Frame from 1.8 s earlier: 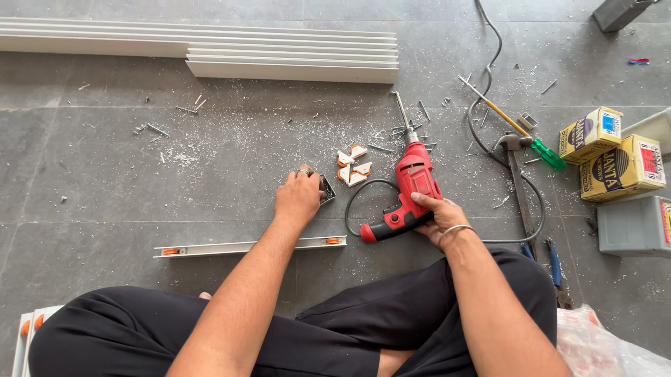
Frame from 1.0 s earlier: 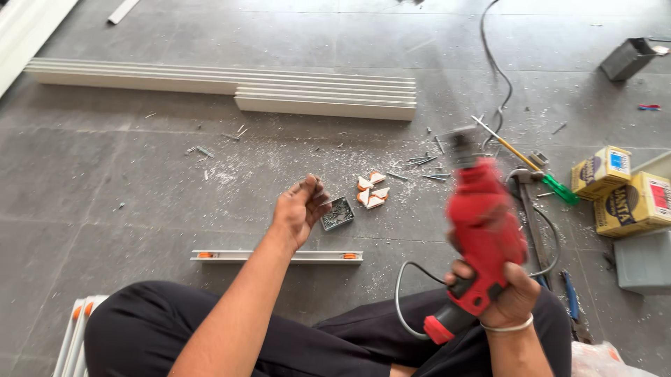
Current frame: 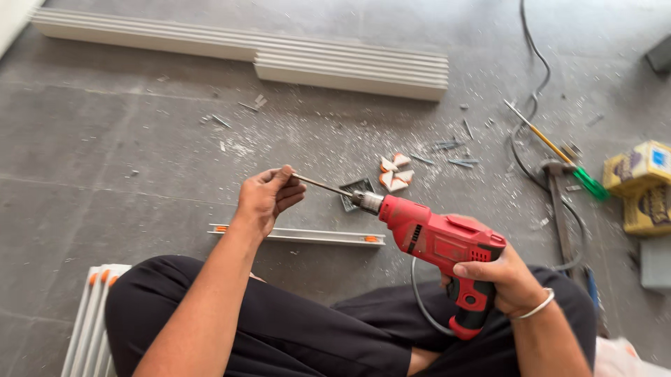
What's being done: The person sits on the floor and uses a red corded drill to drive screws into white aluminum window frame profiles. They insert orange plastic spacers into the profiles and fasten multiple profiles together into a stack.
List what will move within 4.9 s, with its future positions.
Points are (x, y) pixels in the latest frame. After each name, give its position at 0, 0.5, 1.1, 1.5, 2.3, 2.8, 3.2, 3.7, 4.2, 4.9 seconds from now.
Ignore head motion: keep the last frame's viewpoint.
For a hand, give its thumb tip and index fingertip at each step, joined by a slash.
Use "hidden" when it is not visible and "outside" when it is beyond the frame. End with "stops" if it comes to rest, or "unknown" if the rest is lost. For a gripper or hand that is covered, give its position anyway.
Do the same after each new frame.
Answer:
red corded drill: (446, 243) (541, 230) (426, 226) (418, 225) (367, 204) (400, 214) (417, 234) (419, 243) (410, 240) (505, 177)
white aluminum profile with orange rollers: (297, 235) (297, 235) (292, 239) (288, 238) (280, 241) (283, 240) (290, 240) (292, 240) stops
small metal screw: (290, 174) (362, 214) hidden hidden hidden hidden hidden hidden hidden hidden
left hand: (288, 167)/(292, 175) (358, 225)/(361, 212) (357, 253)/(367, 241) (358, 252)/(369, 240) (360, 256)/(348, 239) (363, 254)/(362, 234) (370, 252)/(373, 240) (372, 251)/(375, 240) (371, 251)/(374, 240) (342, 255)/(354, 231)
right hand: (458, 272)/(443, 224) (562, 278)/(539, 199) (451, 266)/(431, 203) (450, 261)/(427, 205) (384, 240)/(381, 200) (432, 244)/(400, 195) (445, 274)/(409, 210) (461, 280)/(408, 220) (465, 265)/(393, 224) (537, 224)/(511, 148)

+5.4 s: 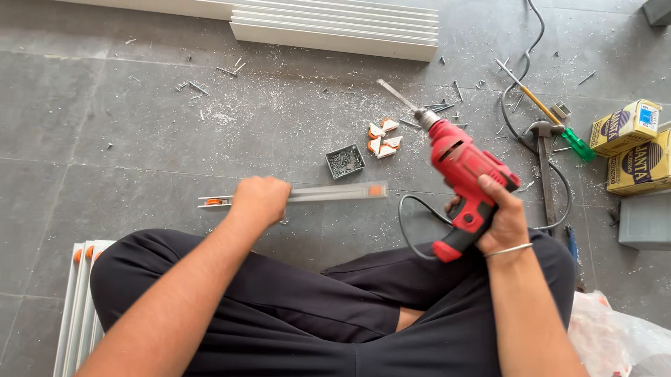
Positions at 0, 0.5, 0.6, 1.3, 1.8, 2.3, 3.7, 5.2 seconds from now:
red corded drill: (469, 173) (497, 160) (494, 158) (487, 158) (472, 163) (465, 159) (416, 192) (488, 181)
white aluminum profile with orange rollers: (294, 196) (250, 156) (246, 178) (278, 208) stops
small metal screw: hidden hidden hidden hidden hidden hidden (256, 145) (309, 162)
left hand: (276, 204)/(276, 200) (256, 161)/(248, 161) (256, 175)/(251, 177) (281, 191)/(254, 195) (337, 163)/(340, 162) (337, 164)/(339, 160) (255, 152)/(253, 145) (304, 159)/(309, 157)
right hand: (483, 181)/(464, 165) (518, 170)/(497, 155) (513, 169)/(492, 155) (506, 167)/(483, 153) (490, 171)/(470, 160) (483, 169)/(464, 161) (441, 206)/(418, 187) (516, 205)/(492, 161)

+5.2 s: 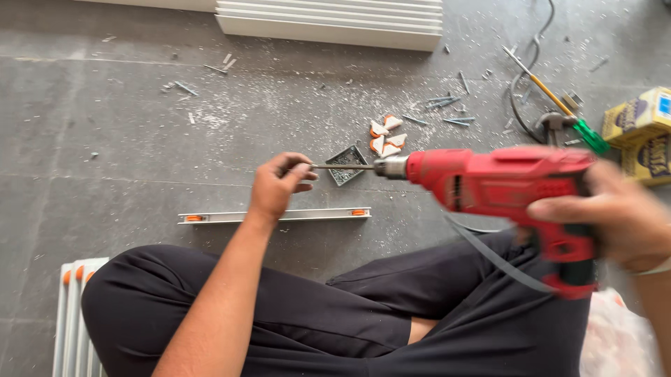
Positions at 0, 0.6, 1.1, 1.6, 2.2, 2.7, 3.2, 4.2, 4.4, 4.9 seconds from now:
red corded drill: (503, 186) (435, 203) (404, 201) (394, 204) (391, 205) (379, 202) (370, 202) (364, 200) stops
white aluminum profile with orange rollers: (279, 216) (270, 217) stops
left hand: (305, 164)/(310, 161) (347, 231)/(354, 214) (349, 225)/(354, 210) (347, 225)/(352, 211) (347, 226)/(352, 208) (352, 226)/(354, 203) (354, 226)/(356, 203) (354, 223)/(358, 204) stops
right hand: (536, 214)/(506, 163) (470, 251)/(441, 169) (435, 242)/(409, 173) (420, 245)/(394, 185) (415, 246)/(388, 183) (413, 237)/(377, 184) (388, 242)/(367, 188) (378, 236)/(362, 180) (382, 242)/(367, 188) (377, 240)/(367, 189)

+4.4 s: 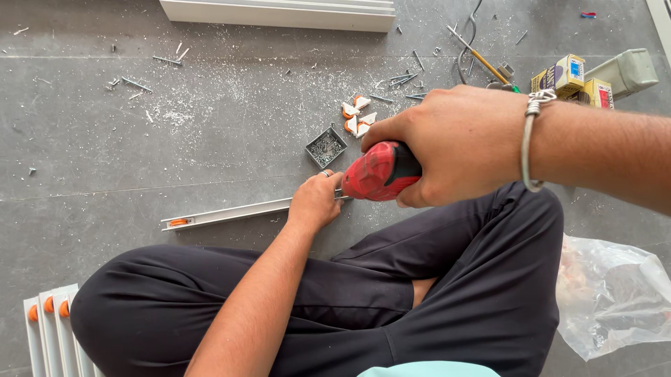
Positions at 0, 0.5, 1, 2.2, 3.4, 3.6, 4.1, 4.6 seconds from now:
red corded drill: (380, 172) (377, 172) (378, 170) (393, 179) (466, 97) (449, 117) (445, 119) (428, 127)
white aluminum profile with orange rollers: (255, 209) (254, 210) (257, 210) (269, 210) (263, 204) (259, 203) (89, 184) outside
left hand: (341, 202)/(343, 181) (340, 202)/(344, 179) (339, 204)/(344, 180) (328, 202)/(326, 188) (297, 205)/(296, 194) (251, 204)/(248, 193) (89, 203)/(64, 199) outside
right hand: (407, 201)/(378, 158) (402, 201)/(377, 159) (400, 200)/(373, 162) (446, 186)/(370, 166) (516, 133)/(466, 67) (473, 134)/(453, 100) (464, 123)/(442, 107) (443, 130)/(419, 124)

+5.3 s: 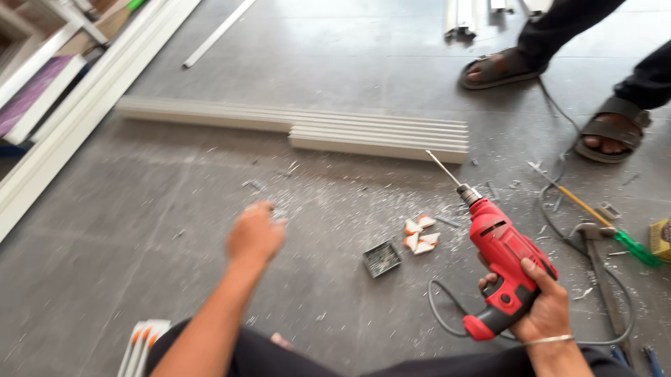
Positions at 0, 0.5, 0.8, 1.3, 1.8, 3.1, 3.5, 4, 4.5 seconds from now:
red corded drill: (508, 254) (526, 253) (530, 261) (543, 246) (548, 254) (527, 272) stops
bunch of three white aluminum profiles: (377, 148) (368, 149) (363, 150) (318, 186) (294, 300) (297, 296) stops
orange and white plastic spacer: (424, 248) (424, 248) (424, 248) (424, 248) (424, 248) (419, 263) (427, 306) (371, 320) (371, 320)
left hand: (283, 221)/(271, 206) (394, 160)/(391, 135) (382, 158)/(387, 134) (328, 200)/(332, 178) (307, 314)/(320, 289) (323, 316)/(326, 281) (336, 321)/(331, 281) (334, 319)/(332, 281) (352, 313)/(339, 278)
right hand: (528, 262)/(504, 245) (547, 266)/(517, 259) (552, 270)/(527, 259) (564, 261)/(539, 246) (565, 261)/(542, 242) (424, 260)/(429, 247) (435, 299)/(444, 294) (428, 297)/(420, 285) (427, 256)/(429, 230)

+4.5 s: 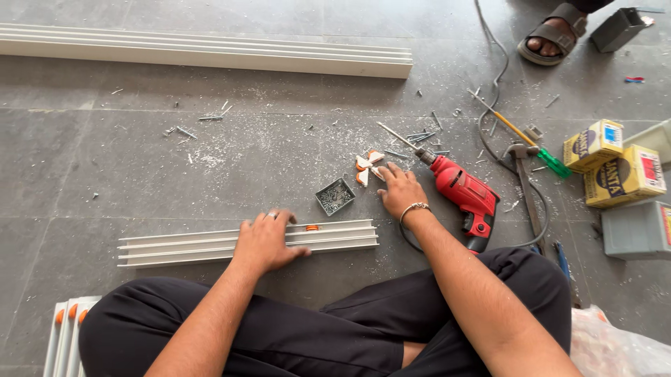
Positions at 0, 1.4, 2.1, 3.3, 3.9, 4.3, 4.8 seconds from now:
orange and white plastic spacer: (377, 172) (379, 230) (361, 233) (348, 235) stops
orange and white plastic spacer: (362, 178) (362, 178) (362, 178) (385, 238) (367, 242) (347, 244) (347, 244)
left hand: (307, 252)/(291, 220) (338, 255)/(337, 225) (335, 256)/(339, 227) (335, 255)/(332, 227) (334, 255)/(332, 228) (332, 256)/(331, 228) (331, 206)/(332, 194)
right hand: (377, 188)/(377, 162) (385, 235)/(385, 224) (375, 231)/(373, 218) (387, 227)/(380, 228) (380, 246)/(377, 242) (407, 227)/(398, 220) (488, 170)/(481, 188)

